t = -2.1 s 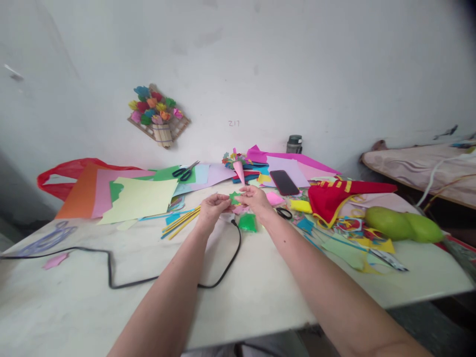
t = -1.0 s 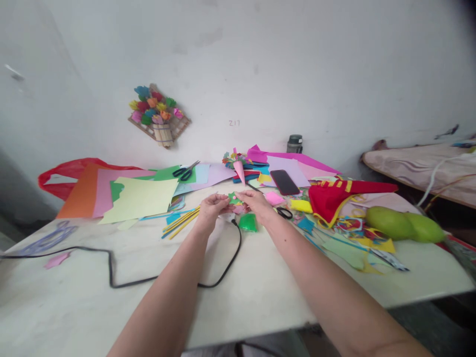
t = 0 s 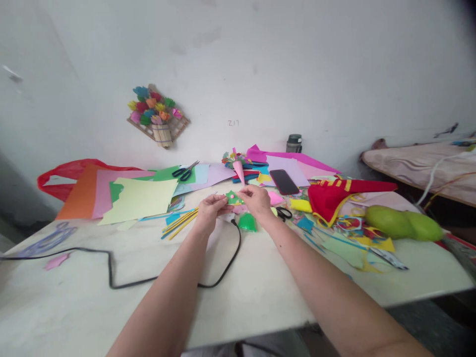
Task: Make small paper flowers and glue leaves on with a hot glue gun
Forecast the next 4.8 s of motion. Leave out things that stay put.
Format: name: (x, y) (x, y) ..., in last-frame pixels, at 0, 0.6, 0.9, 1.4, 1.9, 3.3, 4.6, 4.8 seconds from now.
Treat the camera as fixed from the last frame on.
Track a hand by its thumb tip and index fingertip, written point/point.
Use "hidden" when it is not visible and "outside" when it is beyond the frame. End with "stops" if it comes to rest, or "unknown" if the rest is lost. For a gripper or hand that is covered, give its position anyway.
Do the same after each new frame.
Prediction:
small green paper flower: (231, 197) (231, 197) (230, 196) (226, 195) (216, 189) (233, 193) (225, 193) (219, 191)
white hot glue gun: (225, 216) (225, 216) (225, 216) (225, 216) (217, 212) (253, 176) (244, 179) (244, 180)
left hand: (229, 199)/(225, 198) (230, 198)/(226, 198) (228, 197)/(224, 197) (224, 196)/(220, 196) (214, 192)/(210, 193) (229, 201)/(233, 197) (221, 195)/(220, 196) (215, 193)/(214, 195)
right hand: (237, 193)/(239, 194) (235, 194)/(234, 195) (245, 189)/(243, 190) (258, 201)/(258, 205) (230, 207)/(231, 207) (244, 186)/(246, 187) (236, 193)/(240, 193) (237, 191)/(240, 192)

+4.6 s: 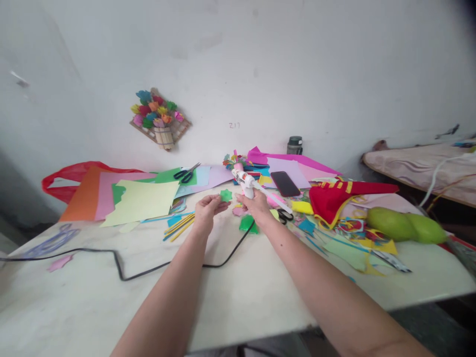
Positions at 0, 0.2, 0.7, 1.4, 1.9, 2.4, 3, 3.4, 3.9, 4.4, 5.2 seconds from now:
small green paper flower: (226, 195) (220, 193) (212, 192) (211, 192) (212, 192) (212, 193) (211, 193) (212, 192) (209, 192) (178, 180) (222, 193)
white hot glue gun: (245, 181) (245, 182) (238, 183) (233, 189) (234, 190) (233, 190) (233, 189) (233, 189) (233, 190) (222, 208) (225, 219)
left hand: (223, 197)/(222, 198) (216, 195)/(215, 197) (209, 194)/(209, 195) (210, 193)/(208, 195) (211, 194)/(209, 196) (212, 194)/(209, 196) (210, 194)/(209, 196) (211, 193)/(209, 196) (208, 193)/(206, 195) (179, 183)/(177, 185) (221, 194)/(219, 196)
right hand: (237, 195)/(241, 195) (238, 193)/(241, 194) (237, 194)/(238, 200) (233, 198)/(236, 205) (233, 198)/(237, 204) (232, 198)/(237, 204) (233, 198)/(237, 204) (233, 198)/(237, 204) (233, 198)/(237, 205) (228, 212)/(228, 204) (260, 192)/(260, 196)

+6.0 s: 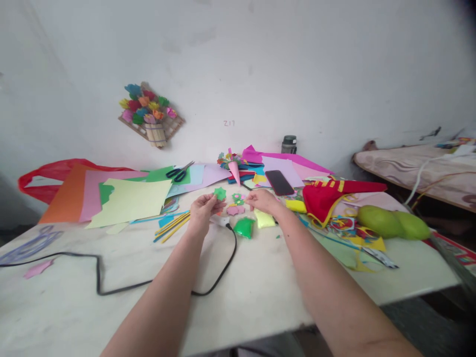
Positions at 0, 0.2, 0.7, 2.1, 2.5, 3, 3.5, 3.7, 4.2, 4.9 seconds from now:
small green paper flower: (220, 194) (220, 194) (213, 190) (204, 188) (210, 189) (223, 186) (227, 181) (226, 180) stops
green clay packet: (244, 228) (244, 228) (244, 228) (246, 232) (250, 238) stops
left hand: (219, 196)/(216, 197) (219, 195)/(216, 197) (212, 192)/(210, 194) (203, 191)/(202, 193) (207, 192)/(207, 194) (223, 187)/(221, 191) (226, 182)/(224, 186) (224, 183)/(222, 185) stops
right hand: (247, 203)/(249, 207) (256, 200)/(254, 201) (265, 197)/(262, 198) (243, 226)/(240, 215) (253, 204)/(252, 203) (270, 197)/(266, 196) (271, 205)/(270, 203) (275, 201)/(274, 197) (264, 206)/(265, 203) (268, 209)/(262, 205)

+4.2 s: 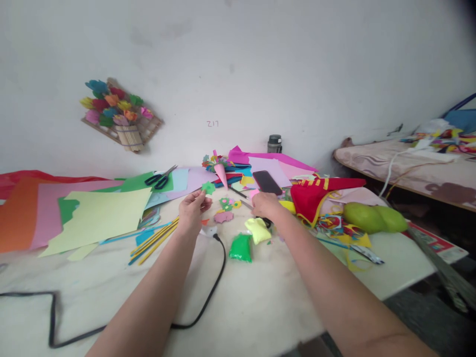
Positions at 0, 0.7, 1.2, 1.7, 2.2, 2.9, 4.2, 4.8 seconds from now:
small green paper flower: (208, 188) (207, 188) (205, 186) (203, 186) (196, 182) (186, 179) (141, 157) (175, 165)
white hot glue gun: (208, 231) (208, 231) (208, 231) (208, 231) (208, 231) (190, 225) (209, 197) (184, 227)
left hand: (208, 191)/(205, 195) (207, 191)/(204, 194) (204, 190)/(203, 194) (202, 189)/(200, 193) (194, 185)/(191, 188) (184, 183)/(182, 185) (140, 165)/(138, 170) (172, 168)/(172, 173)
right hand: (253, 210)/(254, 206) (257, 214)/(252, 209) (257, 223)/(252, 212) (257, 226)/(253, 224) (252, 210)/(248, 209) (203, 234)/(204, 227) (218, 204)/(222, 198) (190, 234)/(198, 231)

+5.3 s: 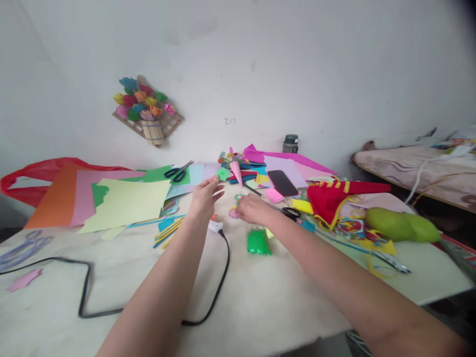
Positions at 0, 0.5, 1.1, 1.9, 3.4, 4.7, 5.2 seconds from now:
small green paper flower: (223, 175) (222, 176) (226, 179) (226, 178) (228, 179) (240, 186) (243, 188)
pink clay packet: (274, 195) (274, 195) (274, 195) (274, 195) (274, 195) (273, 185) (278, 184)
left hand: (220, 177)/(218, 179) (220, 179)/(218, 181) (224, 182)/(221, 184) (224, 181)/(222, 184) (227, 181)/(225, 184) (238, 187)/(235, 189) (241, 188)/(238, 192)
right hand: (236, 214)/(239, 214) (239, 200)/(241, 200) (253, 190)/(255, 192) (244, 200)/(234, 194) (261, 188)/(258, 188) (279, 190)/(271, 188) (272, 204)/(271, 201)

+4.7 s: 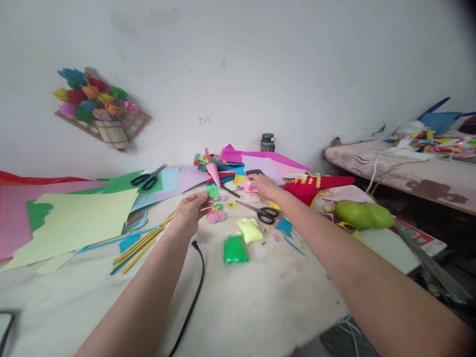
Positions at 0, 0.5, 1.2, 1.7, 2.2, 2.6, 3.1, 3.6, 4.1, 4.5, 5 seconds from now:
small green paper flower: (213, 191) (216, 193) (219, 196) (215, 196) (213, 196) (212, 195) (210, 198) (222, 229) (218, 230) stops
green clay packet: (235, 250) (235, 250) (235, 250) (235, 250) (235, 250) (236, 251) (238, 200) (235, 206) (233, 209) (234, 210) (241, 228)
pale yellow clay packet: (250, 230) (250, 230) (250, 230) (250, 231) (258, 214) (257, 216) (255, 219) (255, 219) (255, 219) (255, 219) hidden
black-handled scissors: (261, 212) (261, 212) (278, 209) (279, 216) stops
left hand: (210, 194)/(208, 196) (213, 194)/(211, 198) (216, 198)/(214, 202) (212, 197)/(210, 201) (210, 197)/(207, 200) (208, 197)/(207, 201) (206, 198)/(204, 203) (221, 223)/(217, 225) (219, 226)/(215, 225) (213, 217)/(212, 221) (218, 213)/(215, 217)
right hand: (257, 191)/(248, 190) (250, 207)/(249, 203) (262, 201)/(255, 194) (249, 235)/(238, 220) (256, 216)/(251, 207) (234, 253)/(227, 232) (235, 198)/(238, 189) (235, 202)/(239, 197) (232, 203)/(236, 198) (233, 202)/(235, 192) (234, 214)/(233, 211)

